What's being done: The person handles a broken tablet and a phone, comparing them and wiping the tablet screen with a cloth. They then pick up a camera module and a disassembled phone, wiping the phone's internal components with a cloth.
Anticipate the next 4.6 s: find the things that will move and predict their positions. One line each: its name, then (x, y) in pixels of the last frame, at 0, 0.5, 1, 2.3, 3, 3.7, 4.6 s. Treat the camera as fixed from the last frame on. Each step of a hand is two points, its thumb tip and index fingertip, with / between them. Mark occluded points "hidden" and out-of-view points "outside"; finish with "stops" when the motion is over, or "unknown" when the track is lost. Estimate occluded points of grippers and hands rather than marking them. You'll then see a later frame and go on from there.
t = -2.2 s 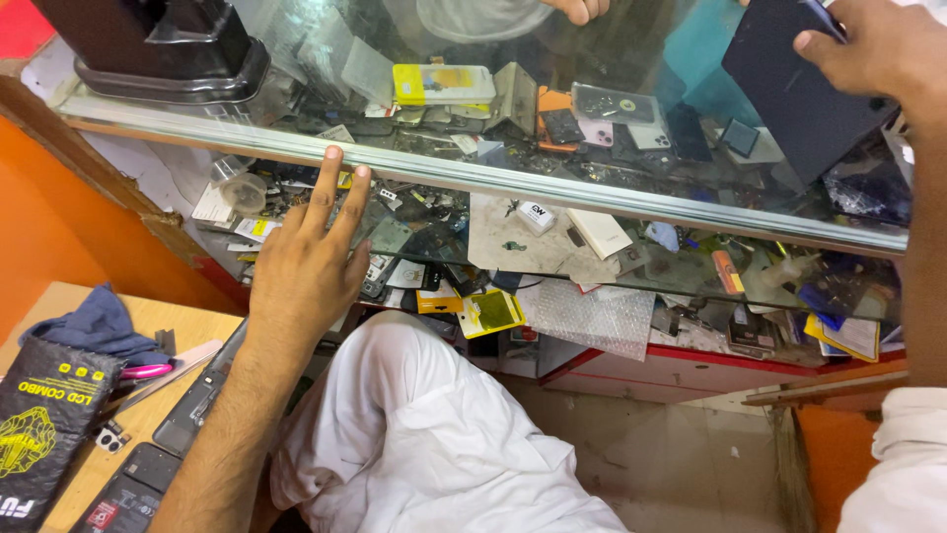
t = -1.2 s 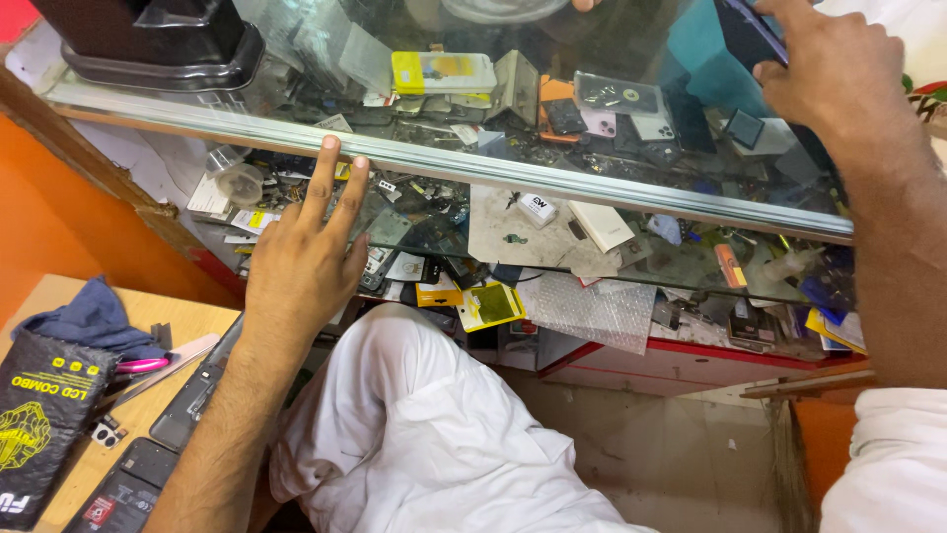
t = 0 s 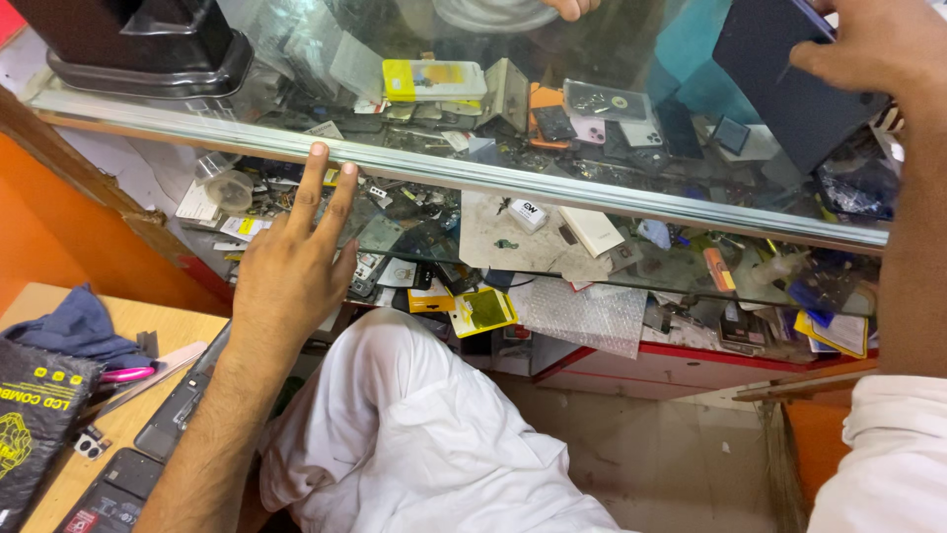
black tablet with cracked screen: (799, 74) (791, 74) (786, 74) (697, 97) (687, 92) (668, 104) (678, 116)
left hand: (351, 251)/(348, 167) (351, 249)/(348, 166) (345, 248)/(345, 165) (347, 245)/(348, 164) (341, 246)/(345, 169) (526, 219)/(534, 163) (640, 145)/(650, 92)
right hand: (797, 57)/(810, 23) (787, 58)/(800, 18) (778, 55)/outside (688, 136)/(676, 94) (645, 144)/(628, 62) (654, 147)/(627, 76) (674, 149)/(686, 119)

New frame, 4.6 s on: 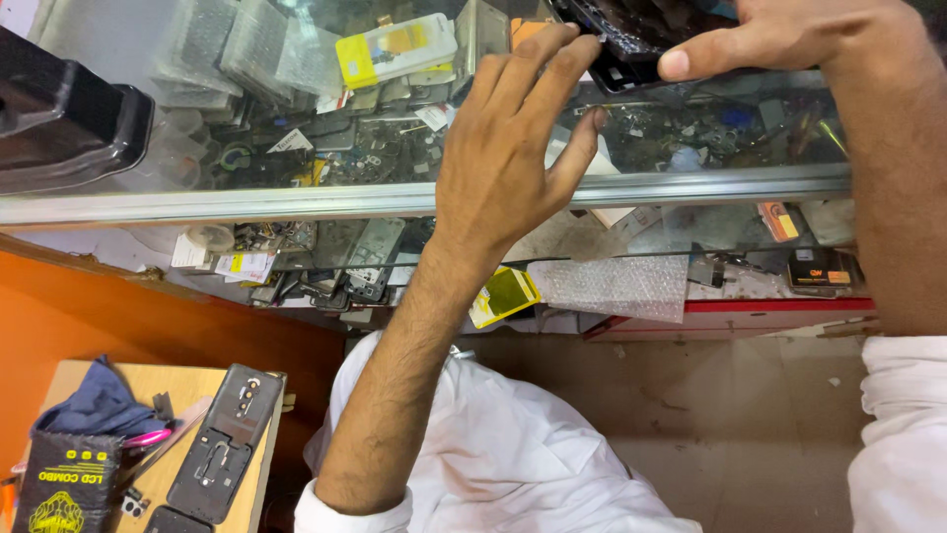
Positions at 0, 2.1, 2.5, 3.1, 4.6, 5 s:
black tablet with cracked screen: (675, 28) (648, 54) (654, 63) (624, 75) (594, 72) (592, 74)
left hand: (594, 118)/(586, 46) (570, 102)/(537, 54) (547, 96)/(529, 61) (526, 103)/(513, 38) (560, 151)/(548, 104) (561, 159)/(548, 107)
right hand: (672, 80)/(690, 26) (670, 119)/(593, 27) (667, 131)/(591, 55) (634, 157)/(578, 66) (624, 101)/(611, 69) (622, 105)/(608, 75)

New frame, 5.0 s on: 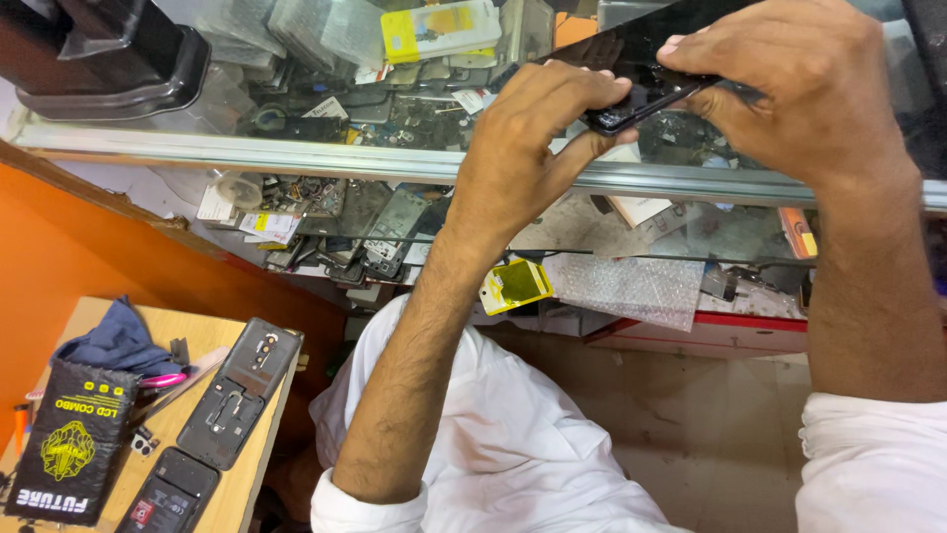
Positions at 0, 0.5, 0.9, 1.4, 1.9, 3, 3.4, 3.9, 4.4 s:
black tablet with cracked screen: (666, 56) (675, 57) (668, 63) (668, 59) (668, 57) (644, 52) (652, 51) (659, 50) (635, 50)
left hand: (621, 141)/(618, 85) (623, 149)/(624, 104) (622, 158)/(625, 105) (611, 167)/(608, 128) (610, 165)/(610, 111) (517, 189)/(470, 115) stops
right hand: (688, 92)/(681, 59) (657, 114)/(659, 86) (651, 120)/(654, 90) (629, 135)/(625, 110) (629, 143)/(632, 111) (617, 142)/(616, 73) (618, 137)/(621, 75) (620, 134)/(631, 51) (705, 83)/outside

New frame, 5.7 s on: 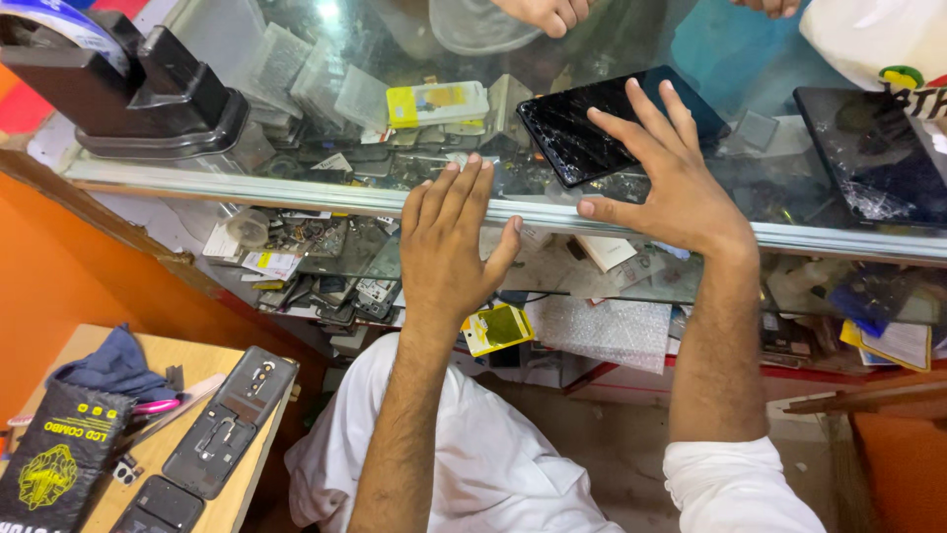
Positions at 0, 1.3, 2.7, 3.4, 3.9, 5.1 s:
black tablet with cracked screen: (620, 124) (648, 105) stops
left hand: (512, 220)/(483, 163) (513, 220)/(481, 164) (355, 56)/(333, 14) (270, 104)/(233, 74) (305, 83)/(288, 46) (502, 139)/(481, 97)
right hand: (581, 217)/(596, 117) (615, 160)/(619, 78) outside/(643, 35) (642, 29)/(642, 11) (636, 38)/(643, 7) (645, 62)/outside

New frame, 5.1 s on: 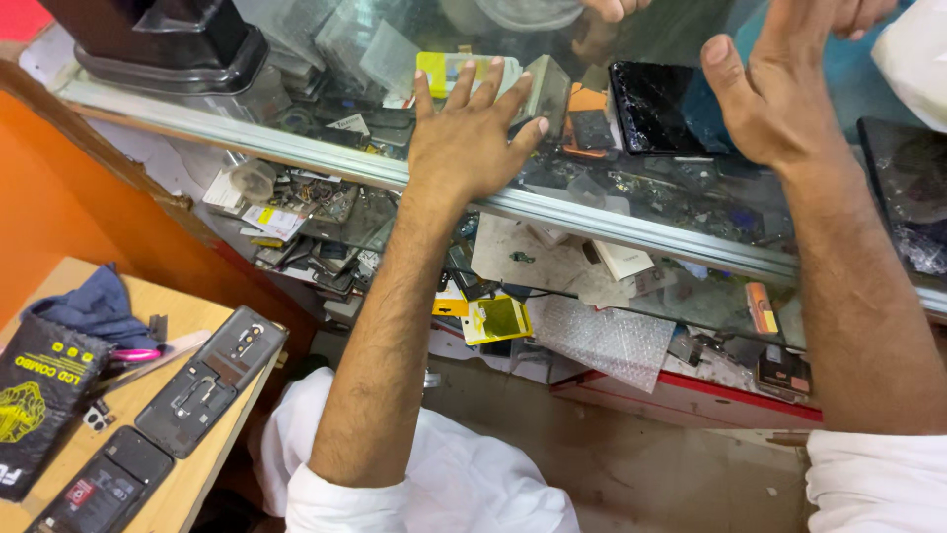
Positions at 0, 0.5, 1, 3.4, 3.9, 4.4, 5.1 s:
black tablet with cracked screen: (698, 113) (702, 115) (732, 110) (732, 110) (732, 110) (732, 110) (722, 111)
left hand: (540, 126)/(523, 76) (545, 128)/(526, 79) (547, 128)/(528, 78) (559, 135)/(535, 82) stops
right hand: (711, 64)/outside (652, 139)/(694, 28) (799, 39)/(849, 11) unknown

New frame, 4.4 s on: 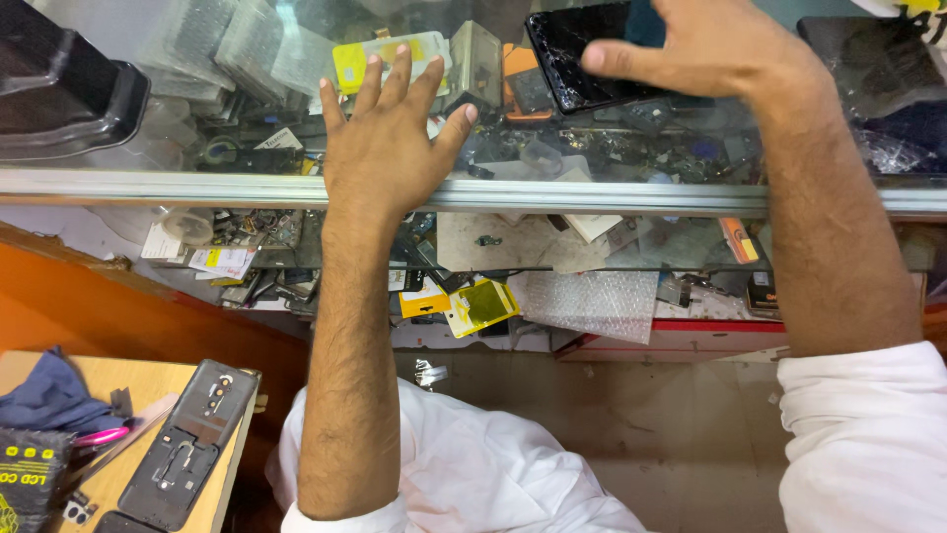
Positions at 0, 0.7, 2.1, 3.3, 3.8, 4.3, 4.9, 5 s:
right hand: (603, 70)/outside (575, 91)/(572, 20) outside outside/(606, 7) outside outside/(671, 14) outside/(667, 37) outside/(664, 39)

